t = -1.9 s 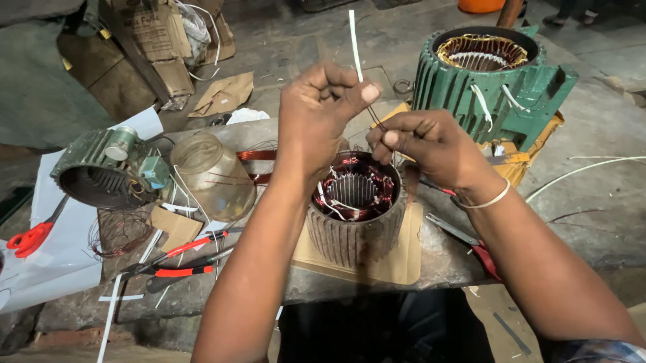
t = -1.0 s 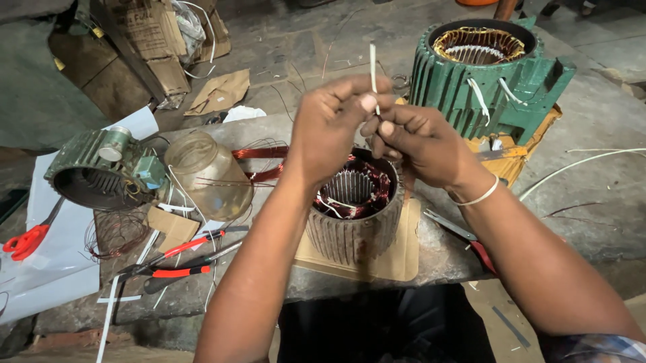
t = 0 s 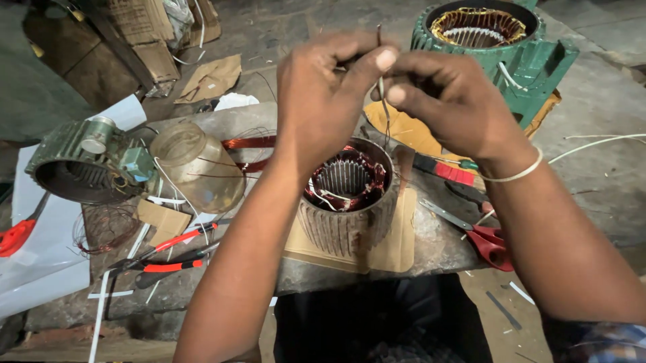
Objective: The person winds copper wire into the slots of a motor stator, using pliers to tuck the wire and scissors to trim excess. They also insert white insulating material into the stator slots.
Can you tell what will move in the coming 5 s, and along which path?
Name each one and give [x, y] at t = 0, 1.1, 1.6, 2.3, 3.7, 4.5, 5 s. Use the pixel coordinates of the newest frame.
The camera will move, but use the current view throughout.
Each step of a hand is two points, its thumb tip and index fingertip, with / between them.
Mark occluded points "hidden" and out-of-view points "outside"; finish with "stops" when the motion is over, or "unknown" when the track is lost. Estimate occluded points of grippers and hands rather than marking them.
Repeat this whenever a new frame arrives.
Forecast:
short white insulating sleeve: [382, 89] [385, 155] hidden hidden hidden hidden hidden
copper lead wires of the stator: [387, 119] [399, 19] [407, 143] [429, 153] [434, 177] [446, 203] [455, 224]
left hand: [386, 56]/[386, 54] [404, 26]/[402, 29] [394, 138]/[404, 120] [408, 166]/[407, 165] [418, 186]/[418, 180] [406, 184]/[418, 182] [410, 194]/[411, 189]
right hand: [388, 94]/[378, 71] [383, 167]/[378, 154] [423, 126]/[417, 132] [455, 171]/[456, 168] [475, 175]/[484, 180] outside [606, 191]/[610, 188]

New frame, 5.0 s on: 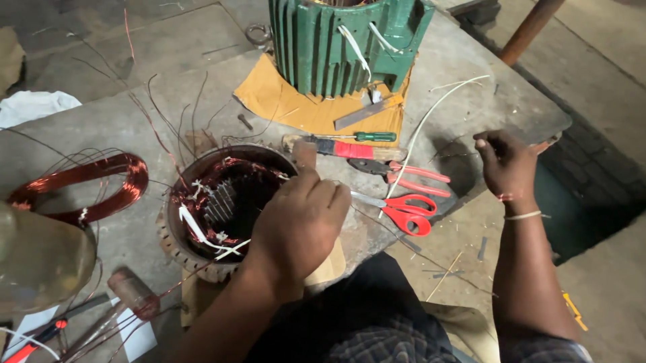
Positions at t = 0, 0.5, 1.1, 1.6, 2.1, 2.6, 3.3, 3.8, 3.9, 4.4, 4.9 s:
short white insulating sleeve: hidden [292, 192] [292, 192] hidden hidden hidden [315, 206] [321, 205] [319, 201] hidden hidden
copper lead wires of the stator: [404, 240] [419, 266] [358, 199] [349, 203] [339, 207] [326, 210] [366, 229] [335, 224] [370, 200] [343, 224] [321, 226]
flat metal blade with orange end: [366, 112] [366, 112] [338, 120] [372, 100] [336, 181] [327, 179] [337, 193] hidden hidden hidden [399, 89]
left hand: [336, 208]/[336, 201] [370, 264]/[369, 239] [335, 313]/[339, 292] [310, 185]/[317, 177] [303, 205]/[314, 196] [307, 198]/[307, 200] [310, 196]/[313, 197] [306, 207]/[311, 200] [308, 200]/[311, 202] [307, 199]/[314, 194] [304, 199]/[313, 186]
right hand: [477, 140]/[478, 136] [406, 230]/[406, 200] [358, 135]/[346, 123] [381, 111]/[377, 93] [351, 190]/[346, 182] [332, 208]/[341, 190] [332, 213]/[349, 202] [347, 230]/[367, 224] [345, 224]/[376, 214] [357, 193]/[345, 187] [350, 200]/[347, 186]

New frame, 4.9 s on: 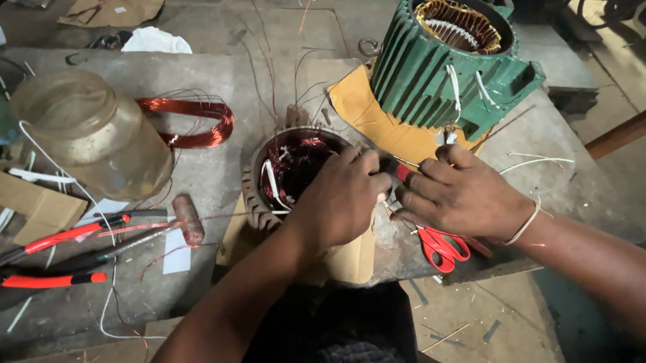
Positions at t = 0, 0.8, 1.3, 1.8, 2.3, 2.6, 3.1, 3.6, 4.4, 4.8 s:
short white insulating sleeve: hidden hidden hidden [385, 203] [386, 206] [390, 203] [397, 198] [404, 192] stops
copper lead wires of the stator: [396, 215] [387, 222] [387, 217] [393, 212] [399, 224] [408, 216] [443, 205] [418, 200] [417, 194] [422, 192]
flat metal blade with orange end: [497, 132] [494, 158] [494, 146] [506, 148] [505, 179] [468, 221] [412, 285] [406, 283] [422, 293] [416, 283]
left hand: [375, 192]/[385, 185] [384, 193]/[382, 189] [383, 195]/[383, 187] [382, 193]/[386, 187] [378, 199]/[385, 193] [385, 197]/[391, 191] [391, 191]/[397, 175] [385, 189]/[397, 164] [387, 191]/[387, 180] [387, 192]/[388, 180]
right hand: [414, 211]/[417, 197] [414, 220]/[418, 220] [407, 221]/[415, 209] [396, 211]/[406, 194] [410, 238]/[427, 231] [412, 234]/[408, 211] [395, 218]/[398, 193] [409, 213]/[411, 195] [420, 206]/[413, 191] [420, 204]/[409, 194]

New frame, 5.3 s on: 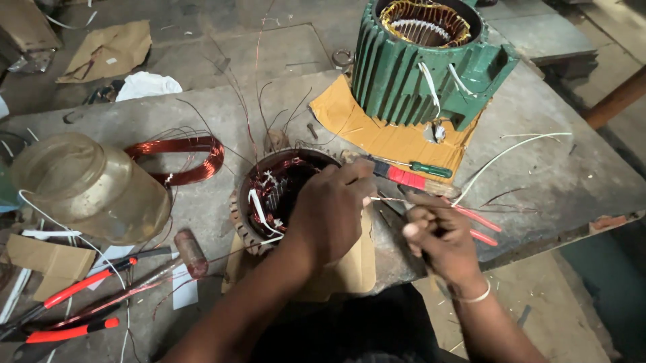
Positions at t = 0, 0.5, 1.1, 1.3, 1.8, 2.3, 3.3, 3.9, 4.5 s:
short white insulating sleeve: [373, 199] [371, 203] [367, 207] [368, 207] [368, 207] [367, 209] [365, 212] [368, 205] [371, 199]
copper lead wires of the stator: [402, 201] [419, 222] [382, 216] [382, 220] [383, 216] [377, 215] [382, 225] [396, 211] [388, 206]
flat metal blade with orange end: [436, 277] hidden hidden hidden [471, 143] hidden hidden hidden [422, 287]
left hand: [355, 200]/[373, 188] [363, 199]/[371, 196] [360, 205]/[364, 204] [362, 203]/[365, 202] [358, 205]/[367, 202] [352, 208]/[364, 200] [356, 207]/[362, 206] [364, 205]/[371, 196] [367, 199]/[368, 194]
right hand: [405, 227]/[403, 198] [378, 226]/[374, 208] [388, 230]/[381, 214] [394, 236]/[386, 218] [398, 218]/[395, 205] [385, 227]/[390, 220] [372, 229]/[391, 226] [396, 237]/[393, 217] [392, 221]/[390, 201]

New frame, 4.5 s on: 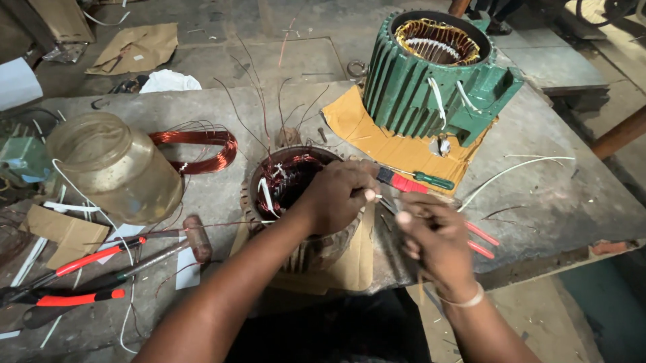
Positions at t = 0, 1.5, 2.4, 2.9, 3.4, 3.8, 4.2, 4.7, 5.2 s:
copper lead wires of the stator: [393, 204] [396, 210] [383, 216] [420, 236] [398, 214] [402, 205] [402, 200] [400, 205] [398, 209]
flat metal blade with orange end: [421, 282] [416, 263] hidden hidden hidden hidden [421, 282] [421, 299] [421, 298]
left hand: [373, 196]/[374, 192] [364, 194]/[380, 190] [362, 200]/[367, 204] [358, 204]/[370, 195] [361, 198]/[378, 196] [372, 195]/[376, 191] stops
right hand: [395, 218]/[395, 199] [409, 232]/[398, 232] [384, 222]/[402, 220] [373, 217]/[383, 219] [406, 229]/[396, 216] [390, 227]/[391, 203] [413, 214]/[411, 197] [414, 226]/[401, 203] [413, 228]/[401, 215]

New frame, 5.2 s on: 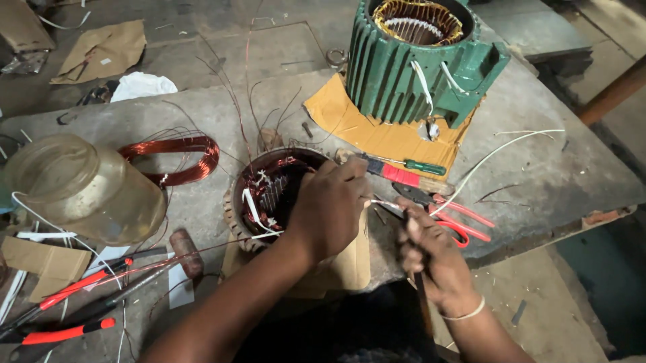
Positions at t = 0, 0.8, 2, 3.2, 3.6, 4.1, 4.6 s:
short white insulating sleeve: [373, 201] [368, 213] [376, 203] [379, 206] [376, 192] [376, 192] hidden
copper lead wires of the stator: [392, 206] [380, 211] [387, 206] [455, 209] [449, 201] [449, 201] hidden
flat metal blade with orange end: [423, 299] hidden hidden [511, 195] [486, 167] [505, 192] hidden
red-handled scissors: [444, 230] [444, 230] [444, 230] [444, 230] [444, 230] [438, 245] [331, 319]
left hand: [361, 201]/[366, 192] [350, 209]/[351, 209] [360, 201]/[358, 201] [362, 198]/[370, 191] [389, 290]/[401, 274] [384, 312]/[393, 298] outside
right hand: [409, 226]/[395, 213] [373, 218]/[389, 207] [397, 220]/[388, 200] [511, 190]/[522, 180] [503, 178]/[512, 169] [469, 269]/[467, 242] [366, 275]/[361, 243]

